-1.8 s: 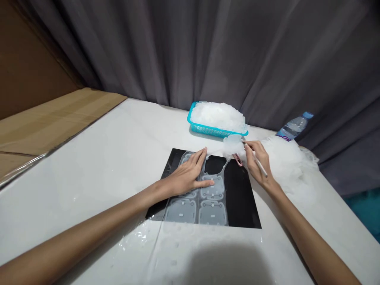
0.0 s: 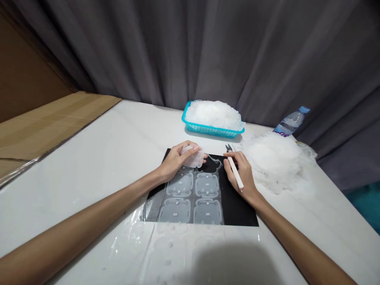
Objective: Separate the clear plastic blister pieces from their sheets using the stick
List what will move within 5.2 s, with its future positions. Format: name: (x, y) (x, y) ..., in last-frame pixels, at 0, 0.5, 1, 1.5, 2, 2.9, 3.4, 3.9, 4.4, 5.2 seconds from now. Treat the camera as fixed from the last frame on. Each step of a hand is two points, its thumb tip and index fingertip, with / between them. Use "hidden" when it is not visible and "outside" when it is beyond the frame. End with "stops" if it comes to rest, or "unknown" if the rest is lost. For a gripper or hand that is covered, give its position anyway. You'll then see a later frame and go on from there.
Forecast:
white stick: (236, 173) (233, 187) (232, 189) (233, 191) (231, 189) (230, 187) (225, 188) stops
clear plastic blister piece: (193, 158) (199, 167) (199, 169) (200, 170) (200, 169) (199, 170) (199, 162) (199, 164) (191, 141) (190, 114)
left hand: (201, 147)/(199, 150) (208, 159)/(209, 162) (209, 160)/(211, 167) (208, 157)/(211, 166) (208, 153)/(213, 163) (206, 159)/(214, 165) (200, 146)/(210, 144) (198, 166)/(211, 152) (193, 135)/(195, 131) (197, 128)/(193, 111)
right hand: (226, 160)/(224, 157) (220, 169)/(214, 167) (218, 170)/(212, 169) (218, 171)/(209, 169) (216, 171)/(211, 167) (217, 169)/(213, 164) (210, 177)/(211, 162) (213, 173)/(210, 162) stops

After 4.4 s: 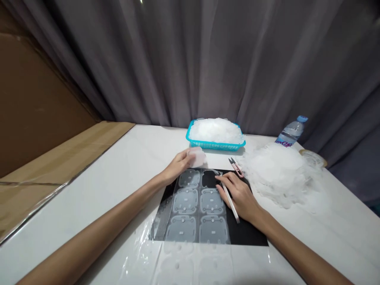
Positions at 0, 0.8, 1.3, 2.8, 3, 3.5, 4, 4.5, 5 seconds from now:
white stick: (230, 202) (232, 201) (233, 197) (214, 206) (209, 205) (215, 210) (229, 166) (213, 194) (216, 206)
clear plastic blister piece: (197, 157) (195, 132) hidden hidden hidden hidden hidden hidden hidden
clear plastic blister piece: (189, 179) (189, 179) (189, 179) (189, 179) (189, 179) (188, 180) (195, 165) (180, 183) (170, 175)
left hand: (198, 152)/(200, 147) (201, 144)/(197, 129) (191, 191)/(193, 175) (193, 200)/(194, 173) (193, 199)/(192, 172) (191, 190)/(182, 194) (192, 188)/(183, 163) (188, 175)/(183, 176) (173, 164)/(172, 170)
right hand: (219, 185)/(215, 177) (218, 185)/(214, 179) (220, 187)/(214, 177) (199, 198)/(192, 196) (196, 195)/(189, 190) (198, 191)/(188, 184) (206, 165)/(203, 170) (195, 184)/(192, 182) (200, 188)/(198, 193)

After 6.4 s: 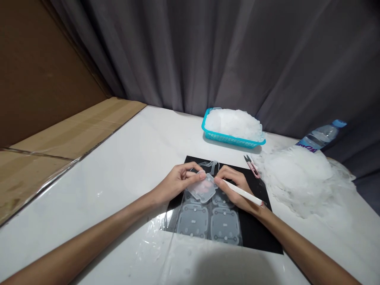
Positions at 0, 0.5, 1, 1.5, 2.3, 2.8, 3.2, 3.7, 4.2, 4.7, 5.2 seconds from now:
white stick: (242, 192) (243, 189) (242, 187) (243, 188) (236, 203) (244, 196) (246, 195) (249, 194) (255, 165) (246, 126) (250, 132)
clear plastic blister piece: (202, 188) (204, 191) (206, 187) (206, 187) (198, 180) (211, 172) (211, 175) (211, 175) (225, 143) (228, 119) (240, 123)
left hand: (208, 175)/(204, 178) (209, 175)/(205, 179) (210, 187)/(205, 181) (210, 186)/(207, 184) (205, 169)/(202, 180) (201, 166)/(213, 188) (212, 181)/(209, 187) (212, 181)/(211, 187) (217, 217)/(225, 191) stops
right hand: (216, 179)/(217, 187) (213, 181)/(216, 189) (215, 176)/(216, 184) (215, 176)/(216, 184) (215, 183)/(203, 173) (220, 173)/(221, 181) (222, 172)/(222, 181) (223, 171)/(220, 180) (234, 144)/(228, 141) (234, 114)/(231, 119) (244, 117)/(239, 120)

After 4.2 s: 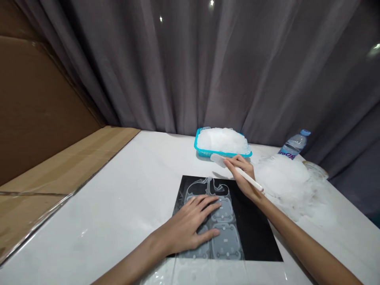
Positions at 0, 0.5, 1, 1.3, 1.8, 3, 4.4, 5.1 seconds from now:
white stick: (248, 177) (235, 143) (240, 147) (255, 195) (262, 225) (261, 246) (255, 226) (264, 216)
clear plastic blister piece: (219, 160) (219, 138) (230, 140) hidden hidden hidden hidden hidden
clear plastic blister piece: (222, 211) (222, 211) (222, 211) (222, 211) (222, 211) (222, 211) (217, 209) (208, 200)
left hand: (220, 234)/(225, 206) (220, 236)/(224, 206) (220, 235)/(225, 206) (221, 234)/(224, 203) (223, 231)/(225, 200) (228, 231)/(225, 201) (225, 205)/(220, 200) (215, 189)/(208, 192)
right hand: (227, 160)/(222, 158) (224, 133)/(222, 137) (232, 135)/(229, 137) (231, 187)/(230, 186) (238, 223)/(232, 223) (235, 227)/(228, 225) (231, 207)/(225, 207) (244, 195)/(239, 191)

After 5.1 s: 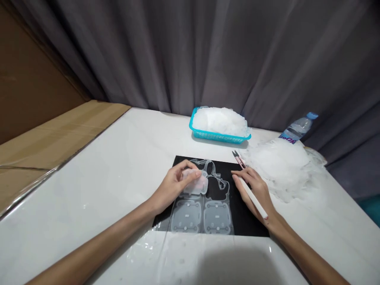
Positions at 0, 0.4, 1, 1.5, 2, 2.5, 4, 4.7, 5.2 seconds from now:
white stick: (253, 198) (238, 209) (229, 120) (224, 195) (218, 205) (222, 213) (235, 176) (225, 196) (226, 188)
clear plastic blister piece: (195, 181) (199, 191) (224, 108) hidden hidden hidden hidden hidden hidden
clear plastic blister piece: (192, 192) (192, 192) (192, 192) (192, 192) (192, 192) (192, 192) (192, 171) (185, 176) (186, 189)
clear plastic blister sheet: (202, 217) (202, 217) (202, 217) (202, 217) (202, 217) (202, 217) (199, 210) stops
left hand: (205, 171)/(198, 174) (208, 177)/(199, 182) (192, 215)/(198, 184) (192, 210)/(200, 179) (194, 211)/(200, 178) (195, 210)/(200, 178) (198, 191)/(197, 164) (195, 173)/(190, 175) (198, 179)/(199, 181)
right hand: (235, 177)/(230, 174) (214, 191)/(210, 189) (223, 106)/(223, 111) (200, 187)/(200, 186) (196, 203)/(196, 201) (198, 200)/(199, 203) (207, 172)/(201, 171) (202, 178)/(200, 181) (204, 175)/(198, 175)

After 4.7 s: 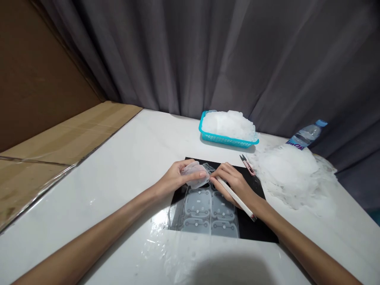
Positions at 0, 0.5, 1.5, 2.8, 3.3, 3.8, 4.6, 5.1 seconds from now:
white stick: (235, 197) (237, 190) (244, 216) (238, 194) stops
clear plastic blister piece: (197, 176) (198, 189) (190, 173) (203, 191) stops
left hand: (207, 173)/(201, 176) (209, 180)/(209, 182) (197, 164)/(193, 168) (211, 177)/(207, 182) (212, 180)/(208, 185) stops
right hand: (212, 179)/(211, 182) (215, 176)/(209, 176) (214, 187)/(213, 194) (213, 182)/(212, 186) stops

